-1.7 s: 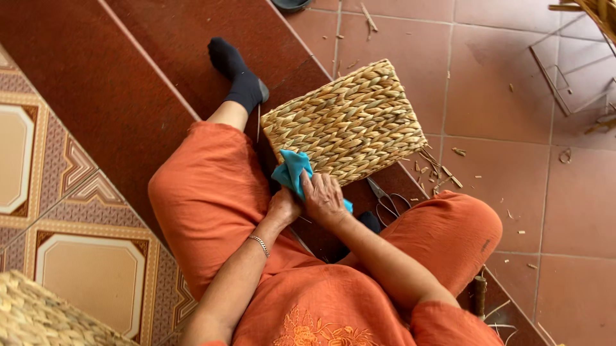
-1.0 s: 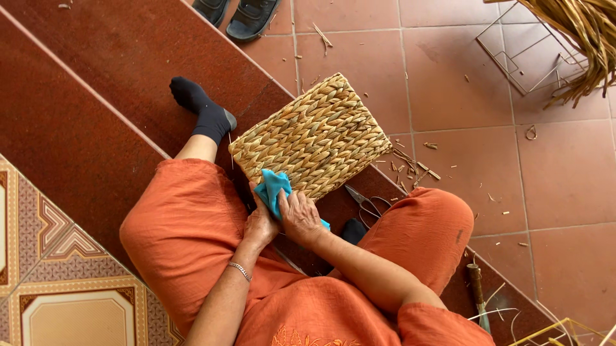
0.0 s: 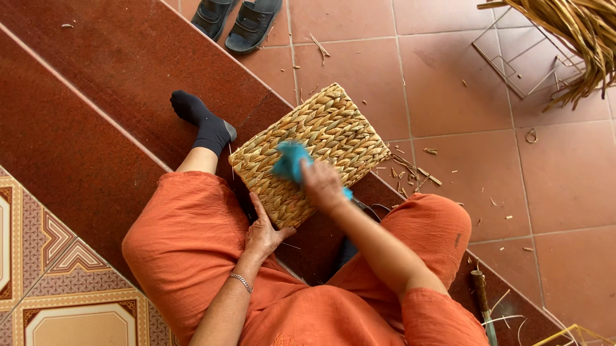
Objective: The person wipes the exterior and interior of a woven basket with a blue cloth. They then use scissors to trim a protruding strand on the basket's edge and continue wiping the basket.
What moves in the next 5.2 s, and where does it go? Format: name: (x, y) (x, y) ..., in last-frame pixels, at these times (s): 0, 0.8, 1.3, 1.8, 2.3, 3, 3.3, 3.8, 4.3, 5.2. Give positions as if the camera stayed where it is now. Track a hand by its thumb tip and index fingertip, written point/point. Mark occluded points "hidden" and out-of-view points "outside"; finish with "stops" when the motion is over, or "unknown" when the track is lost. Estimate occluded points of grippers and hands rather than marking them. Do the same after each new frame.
rectangular woven basket: (310, 154) (283, 162) (266, 166) (280, 172) (283, 176) (282, 177) (288, 169) (276, 173) (270, 159) (267, 181)
blue cloth: (294, 163) (221, 180) (271, 117) (245, 177) (251, 201) (312, 163) (241, 226) (334, 141) (331, 107) (337, 120)
left hand: (295, 230)/(249, 193) (264, 237)/(219, 201) (252, 235)/(205, 200) (265, 244)/(234, 218) (267, 246)/(248, 236) (271, 247)/(252, 240) (271, 240)/(263, 238) (261, 227)/(234, 214) (222, 160)/(202, 153) (239, 225)/(216, 207)
right hand: (306, 167)/(304, 155) (242, 183)/(228, 168) (271, 125)/(276, 105) (263, 183)/(251, 162) (266, 216)/(262, 194) (311, 170)/(324, 153) (257, 238)/(244, 219) (328, 149)/(345, 133) (322, 107)/(334, 102) (336, 138)/(352, 126)

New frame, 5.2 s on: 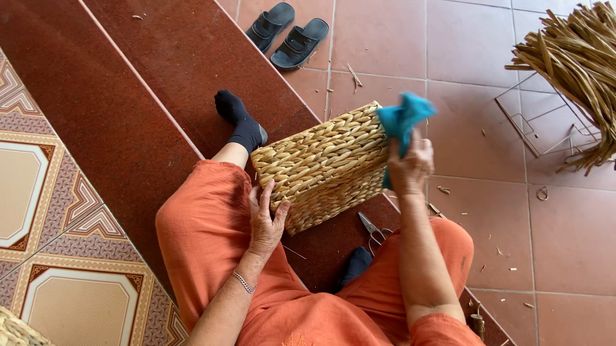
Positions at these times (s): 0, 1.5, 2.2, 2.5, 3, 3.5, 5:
rectangular woven basket: (325, 165) (348, 188) (354, 179) (345, 183) (355, 178) (349, 181) (350, 183)
blue cloth: (403, 119) (396, 140) (307, 180) (412, 137) (284, 203) (371, 151) (428, 160)
left hand: (290, 203)/(272, 181) (316, 240)/(289, 215) (313, 235)/(287, 213) (310, 237)/(277, 201) (311, 238)/(290, 209) (313, 236)/(276, 194) (314, 244)/(292, 180)
right hand: (399, 136)/(417, 127) (394, 157)/(407, 146) (326, 197)/(321, 176) (403, 149)/(426, 134) (306, 217)/(298, 195) (369, 166)/(383, 150) (417, 174)/(440, 162)

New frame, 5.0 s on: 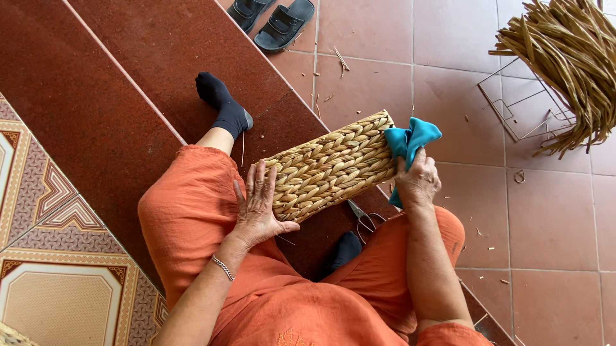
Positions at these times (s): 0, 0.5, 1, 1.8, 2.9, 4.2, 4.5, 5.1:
rectangular woven basket: (332, 167) (338, 163) (334, 167) (333, 165) (332, 165) (326, 162) stops
blue cloth: (410, 143) (300, 196) (360, 147) (357, 127) (401, 121) (382, 104) (380, 103) (378, 100)
left hand: (296, 231)/(272, 166) (294, 231)/(270, 165) (293, 231)/(265, 162) (292, 228)/(261, 160) (281, 166)/(271, 160) (325, 127)/(323, 131) (324, 130)/(321, 131) (344, 109)/(339, 114)
right hand: (399, 158)/(422, 144) (317, 211)/(318, 192) (357, 164)/(367, 156) (357, 139)/(368, 124) (390, 135)/(408, 125) (374, 119)/(391, 109) (372, 118)/(389, 108) (369, 114)/(388, 103)

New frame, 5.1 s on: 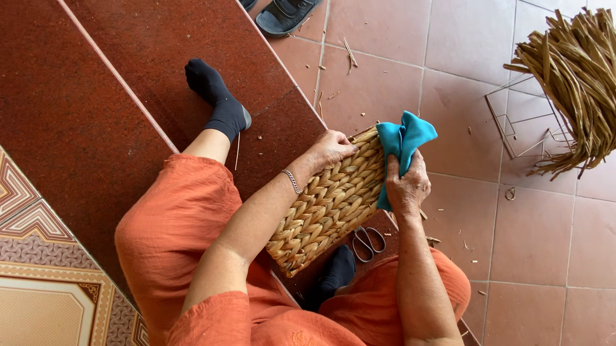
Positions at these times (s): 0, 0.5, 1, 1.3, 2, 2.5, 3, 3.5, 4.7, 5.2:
rectangular woven basket: (332, 200) (335, 210) (341, 216) (337, 230) (341, 231) (346, 227) (343, 230) (350, 222) (347, 229) (346, 228)
blue cloth: (403, 140) (414, 151) (281, 251) (405, 174) (343, 205) (297, 251) (409, 183) (299, 290) (352, 231) (340, 244)
left hand: (363, 147)/(356, 150) (303, 166)/(301, 171) (253, 188)/(269, 221) (281, 212)/(280, 229) (284, 214)/(282, 232) (283, 213)/(278, 234) (287, 216)/(287, 229) (285, 217)/(285, 233) (284, 219)/(285, 230) (284, 216)/(285, 227)
right hand: (391, 156)/(414, 145) (396, 169)/(424, 156) (290, 273)/(291, 248) (383, 192)/(409, 178) (350, 221)/(360, 209) (318, 269)/(318, 250) (399, 204)/(424, 189) (320, 302)/(318, 285) (365, 247)/(371, 234) (349, 262)/(358, 247)

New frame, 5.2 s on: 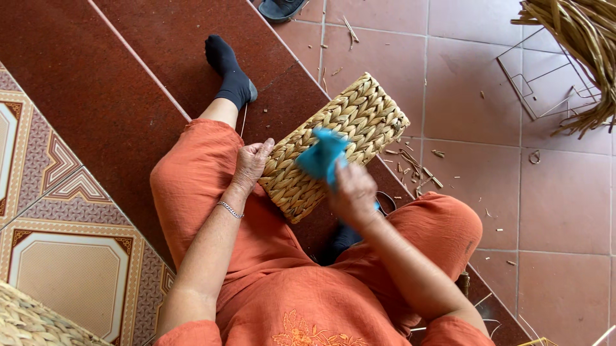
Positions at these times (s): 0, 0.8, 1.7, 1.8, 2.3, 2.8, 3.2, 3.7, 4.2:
blue cloth: (324, 156) (387, 110) (366, 96) (323, 123) (365, 85) (277, 162) (380, 92) (283, 181) (393, 98)
left hand: (273, 137)/(276, 151) (275, 136)/(276, 153) (268, 127)/(277, 146) (261, 124)/(274, 147) (258, 123)/(275, 149) (246, 122)/(273, 141) (272, 132)/(272, 149) (264, 129)/(274, 147) (271, 133)/(272, 151)
right hand: (334, 173)/(341, 157) (376, 130)/(396, 114) (358, 117)/(379, 99) (327, 143)/(336, 125) (361, 102)/(377, 87) (295, 182)/(286, 156) (374, 114)/(394, 96) (305, 201)/(300, 176) (383, 117)/(405, 98)

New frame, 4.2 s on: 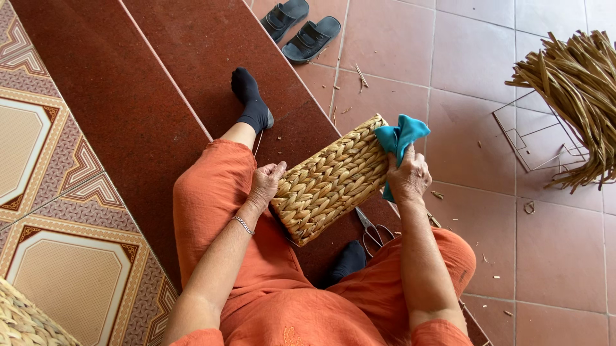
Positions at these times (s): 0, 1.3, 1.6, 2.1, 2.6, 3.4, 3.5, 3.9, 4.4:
blue cloth: (400, 138) (298, 211) (349, 169) (349, 176) (366, 164) (330, 158) (372, 136) (310, 171) (340, 169)
right hand: (390, 155)/(411, 139) (312, 230)/(314, 209) (358, 183)/(366, 169) (348, 195)/(364, 177) (363, 182)/(378, 167) (341, 174)/(346, 161) (368, 155)/(383, 142) (321, 192)/(325, 169) (346, 188)/(355, 176)

